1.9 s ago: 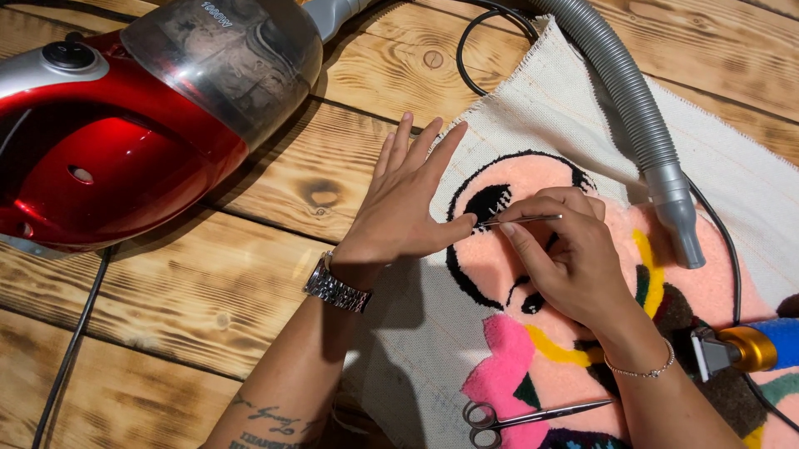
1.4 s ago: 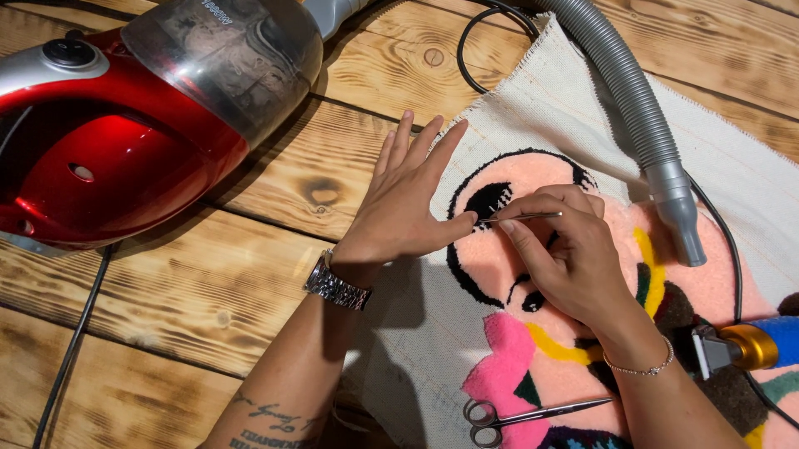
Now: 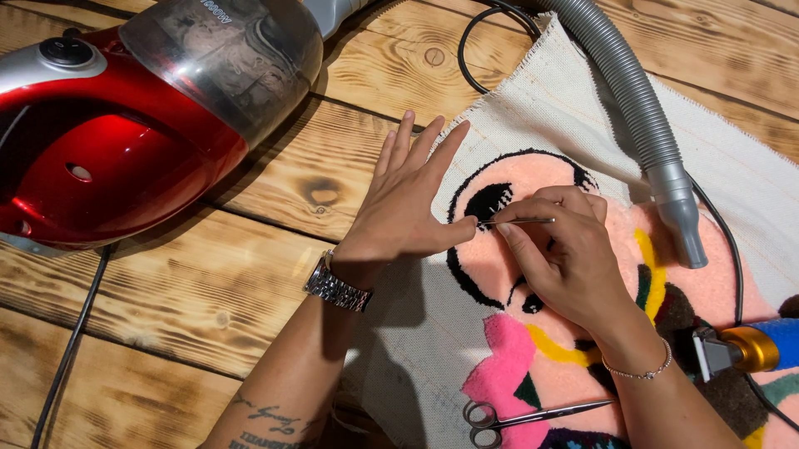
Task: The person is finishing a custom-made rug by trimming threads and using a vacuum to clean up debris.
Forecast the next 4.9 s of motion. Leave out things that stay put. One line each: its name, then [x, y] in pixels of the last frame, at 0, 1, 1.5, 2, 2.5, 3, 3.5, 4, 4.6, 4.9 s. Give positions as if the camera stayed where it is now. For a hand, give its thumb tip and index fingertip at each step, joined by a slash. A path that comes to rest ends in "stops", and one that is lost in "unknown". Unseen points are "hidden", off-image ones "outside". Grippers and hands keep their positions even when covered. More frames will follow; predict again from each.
metal tweezers: [518, 222] [543, 215] [518, 225] [520, 225] [519, 224] [517, 225] [542, 214] [530, 223] [519, 229] [524, 230]
right hand: [505, 234]/[503, 220] [522, 224]/[523, 210] [506, 236]/[505, 223] [506, 237]/[505, 226] [503, 237]/[503, 223] [502, 236]/[501, 221] [524, 223]/[523, 213] [510, 234]/[512, 223] [501, 241]/[501, 226] [505, 243]/[504, 230]

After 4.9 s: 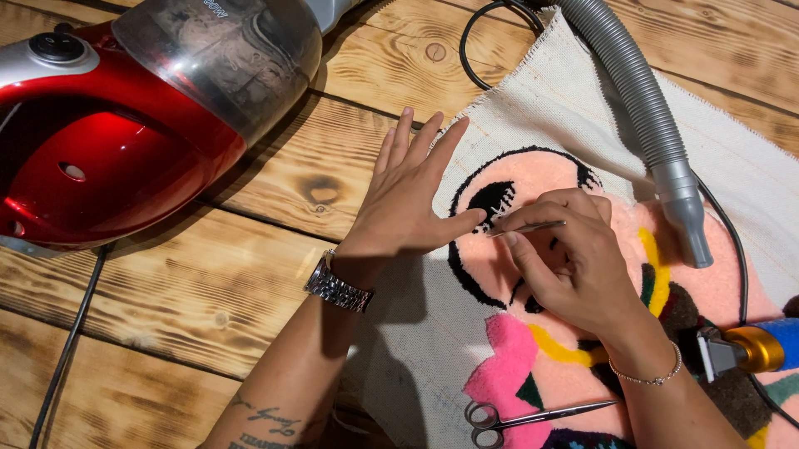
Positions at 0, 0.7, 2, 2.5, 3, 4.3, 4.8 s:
metal tweezers: [527, 228] [603, 195] [638, 198] [625, 188] [574, 205] [532, 232] [526, 234]
left hand: [477, 220]/[461, 118] [482, 199]/[453, 119] [525, 334]/[519, 252] [530, 342]/[521, 254] [516, 328]/[484, 238] stops
right hand: [508, 241]/[507, 228] [581, 196]/[589, 189] [653, 177]/[613, 188] [621, 178]/[599, 179] [549, 214]/[550, 195] [513, 243]/[514, 229] [509, 247]/[510, 233]

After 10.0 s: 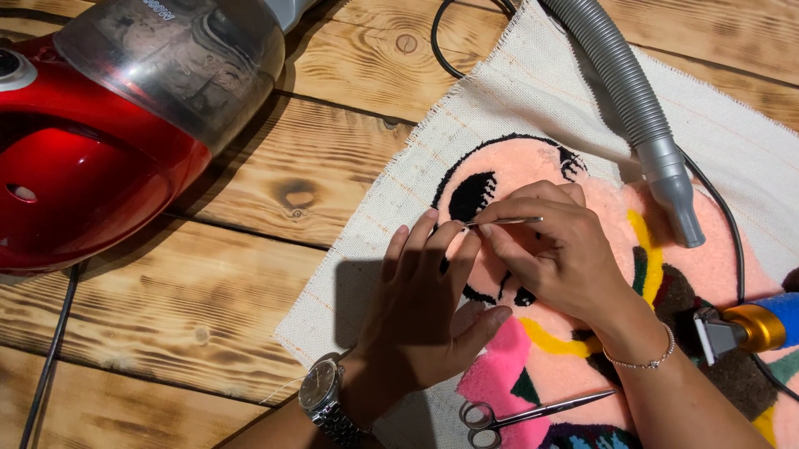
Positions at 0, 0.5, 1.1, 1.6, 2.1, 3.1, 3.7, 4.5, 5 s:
metal tweezers: [506, 222] [535, 207] [509, 223] [528, 215] [529, 214] [516, 221] [529, 211] [542, 194] [525, 213]
left hand: [504, 317]/[473, 232] [504, 319]/[473, 231] [503, 317]/[473, 233] [502, 316]/[474, 233] [503, 317]/[474, 233] [502, 317]/[473, 233] [502, 317]/[474, 233] [506, 319]/[466, 228] [507, 316]/[458, 224]
right hand: [489, 233]/[486, 219] [510, 219]/[506, 206] [492, 236]/[487, 222] [502, 228]/[499, 213] [506, 223]/[500, 210] [495, 234]/[491, 220] [507, 219]/[500, 208] [518, 206]/[528, 185] [505, 224]/[502, 210]

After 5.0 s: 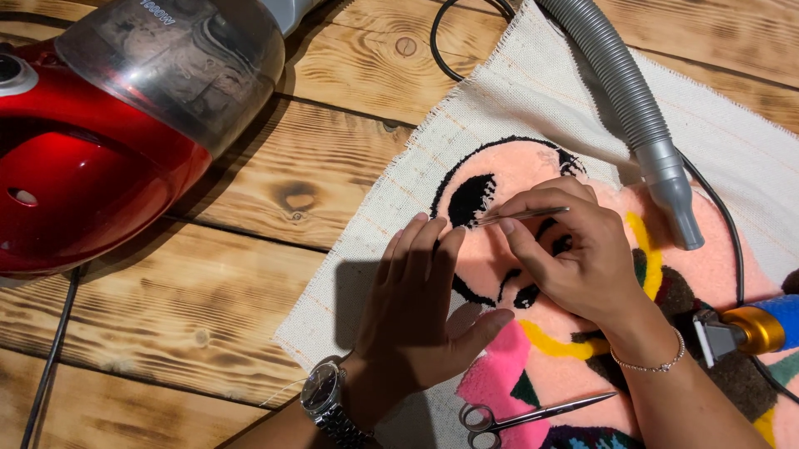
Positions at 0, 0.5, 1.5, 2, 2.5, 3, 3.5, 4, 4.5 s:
metal tweezers: [524, 215] [509, 225] [512, 223] [508, 221] [510, 220] [513, 220] [511, 222] [514, 221] [520, 219]

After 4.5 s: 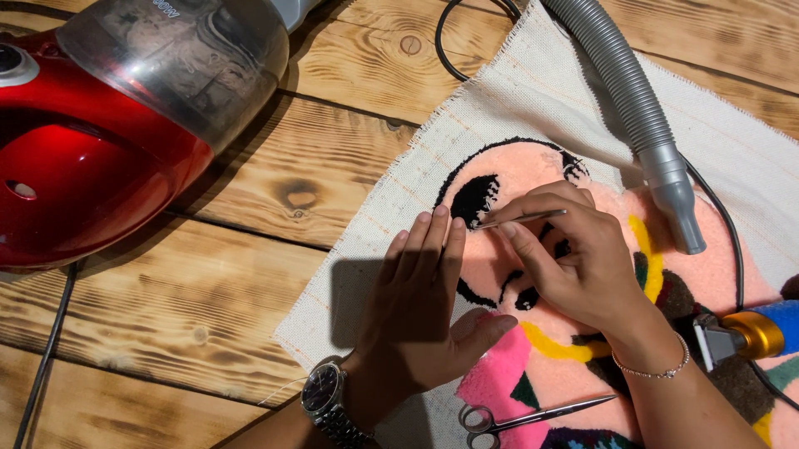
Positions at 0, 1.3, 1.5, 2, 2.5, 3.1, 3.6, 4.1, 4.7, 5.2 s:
metal tweezers: [523, 220] [514, 226] [516, 224] [515, 228] [515, 230] [513, 225] [515, 223] [514, 226] stops
left hand: [506, 325]/[454, 221] [506, 326]/[454, 222] [507, 326]/[455, 222] [507, 326]/[453, 222] [509, 326]/[461, 221] [510, 329]/[468, 232] stops

